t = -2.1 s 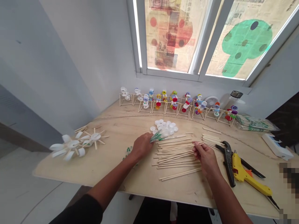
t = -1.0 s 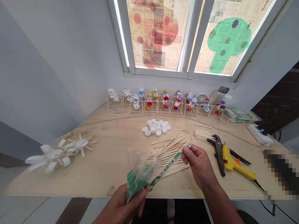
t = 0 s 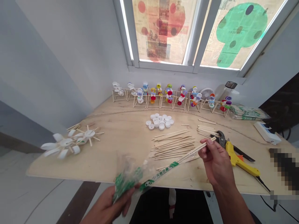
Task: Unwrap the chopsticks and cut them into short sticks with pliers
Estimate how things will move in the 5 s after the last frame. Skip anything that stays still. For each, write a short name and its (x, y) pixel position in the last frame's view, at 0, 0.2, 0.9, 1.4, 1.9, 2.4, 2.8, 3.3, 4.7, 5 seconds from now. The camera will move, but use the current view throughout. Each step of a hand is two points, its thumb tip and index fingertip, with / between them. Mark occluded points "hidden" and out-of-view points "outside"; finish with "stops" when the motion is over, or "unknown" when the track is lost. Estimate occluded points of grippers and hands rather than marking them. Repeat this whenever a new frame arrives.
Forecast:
bunch of clear and green plastic wrappers: (104, 172) (97, 173) (127, 167) (171, 175) (169, 155) (167, 145) (163, 147) (164, 147) (155, 142) (155, 142)
pair of wooden chopsticks: (194, 152) (190, 151) (188, 140) hidden hidden hidden hidden hidden hidden hidden
pile of bare wooden chopsticks: (174, 146) (174, 146) (174, 146) (174, 146) (172, 139) (173, 134) (172, 137) stops
right hand: (207, 140)/(201, 142) (204, 140)/(199, 142) (204, 134)/(201, 135) (191, 140)/(189, 139) (185, 150)/(180, 147) (190, 128)/(187, 127) (186, 125)/(184, 125) (189, 125)/(188, 126) (189, 128)/(186, 125) (189, 128)/(187, 124)

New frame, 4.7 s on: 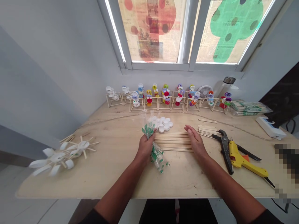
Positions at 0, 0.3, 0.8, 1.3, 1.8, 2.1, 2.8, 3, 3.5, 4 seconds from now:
bunch of clear and green plastic wrappers: (155, 148) (155, 149) (157, 147) (155, 156) (155, 151) (151, 163) (167, 149) (168, 147) (157, 177) (169, 206)
pile of bare wooden chopsticks: (173, 142) (174, 142) (175, 142) (173, 143) (173, 143) (172, 143) (171, 137) (171, 136) (173, 143) (173, 143)
left hand: (156, 133)/(156, 131) (156, 133)/(156, 130) (156, 132)/(156, 129) (153, 141)/(154, 136) (154, 137)/(155, 133) (153, 148)/(156, 147) (159, 150)/(162, 151) (159, 148)/(162, 149) (168, 158)/(171, 165) (183, 183)/(175, 193)
right hand: (189, 130)/(186, 126) (190, 130)/(187, 126) (191, 127)/(185, 125) (194, 136)/(189, 131) (192, 132)/(187, 128) (188, 148)/(185, 141) (188, 147)/(184, 148) (187, 144)/(183, 146) (185, 163)/(180, 160) (174, 176)/(174, 181)

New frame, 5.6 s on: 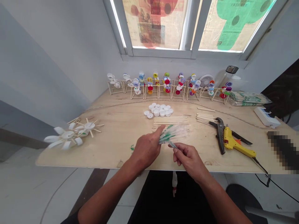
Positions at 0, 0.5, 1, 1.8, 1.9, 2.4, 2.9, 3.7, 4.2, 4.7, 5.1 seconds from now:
bunch of clear and green plastic wrappers: (165, 136) (168, 137) (140, 151) (168, 142) (168, 141) (170, 141) (165, 146) (167, 145) (162, 149) (160, 159) (159, 160)
left hand: (160, 143)/(167, 129) (161, 141)/(165, 138) (165, 143)/(165, 142) (169, 145)/(170, 132) (168, 145)/(164, 128) (167, 142)/(170, 138) (165, 139)/(167, 138) (166, 139)/(168, 136) (164, 137)/(164, 139) (163, 137)/(165, 139) (165, 137)/(169, 136)
right hand: (172, 149)/(170, 156) (174, 153)/(169, 146) (171, 146)/(161, 141) (173, 127)/(174, 125) (172, 127)/(174, 124) (171, 125)/(171, 129) (171, 141)/(161, 132) (170, 133)/(164, 130) (168, 139)/(164, 140) (170, 135)/(167, 139) (169, 137)/(166, 139)

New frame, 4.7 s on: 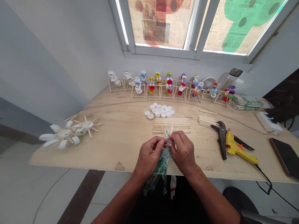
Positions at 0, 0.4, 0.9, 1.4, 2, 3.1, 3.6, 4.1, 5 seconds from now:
bunch of clear and green plastic wrappers: (161, 164) (161, 166) (157, 159) (162, 162) (163, 162) (150, 168) (150, 168) (156, 174) hidden
left hand: (165, 141)/(167, 143) (168, 141)/(171, 140) (155, 138)/(157, 139) (146, 136)/(147, 139) (146, 138)/(149, 139) (147, 134)/(145, 133) (143, 133)/(140, 131) unknown
right hand: (172, 139)/(169, 143) (171, 141)/(169, 143) (176, 155)/(176, 158) (180, 162)/(179, 166) (180, 162)/(179, 166) (154, 194)/(151, 199) (156, 201)/(151, 207) (162, 203)/(157, 207) (147, 221)/(139, 213)

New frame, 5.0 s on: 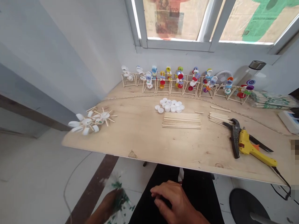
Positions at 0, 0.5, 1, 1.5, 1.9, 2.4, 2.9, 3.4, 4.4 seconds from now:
yellow hot glue gun: (250, 147) (250, 147) (250, 147) (250, 147) (250, 147) (250, 147) (245, 145) (262, 146) (288, 134)
right hand: (157, 204)/(150, 196) (167, 193)/(160, 185) (207, 151)/(198, 150) (203, 150)/(197, 148) (203, 150)/(196, 148) (245, 151)/(238, 145) (256, 156)/(249, 144) (263, 155)/(264, 146) (282, 140)/(286, 136)

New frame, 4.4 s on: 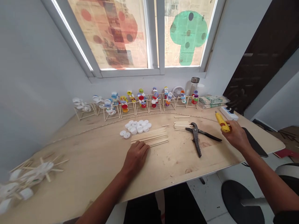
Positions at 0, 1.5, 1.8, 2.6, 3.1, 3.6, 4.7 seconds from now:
yellow hot glue gun: (223, 123) (216, 126) (216, 127) (219, 123) (216, 124) (208, 127) (185, 131)
left hand: (148, 149)/(150, 150) (149, 149)/(150, 149) (149, 149)/(150, 149) (149, 149)/(150, 149) (149, 149)/(150, 149) (149, 149)/(151, 149) (190, 145)/(192, 137)
right hand: (221, 129)/(223, 125) (218, 132)/(217, 126) (217, 132)/(216, 127) (216, 123)/(213, 126) (216, 125)/(212, 124) (206, 132)/(202, 129) (187, 137)/(183, 129)

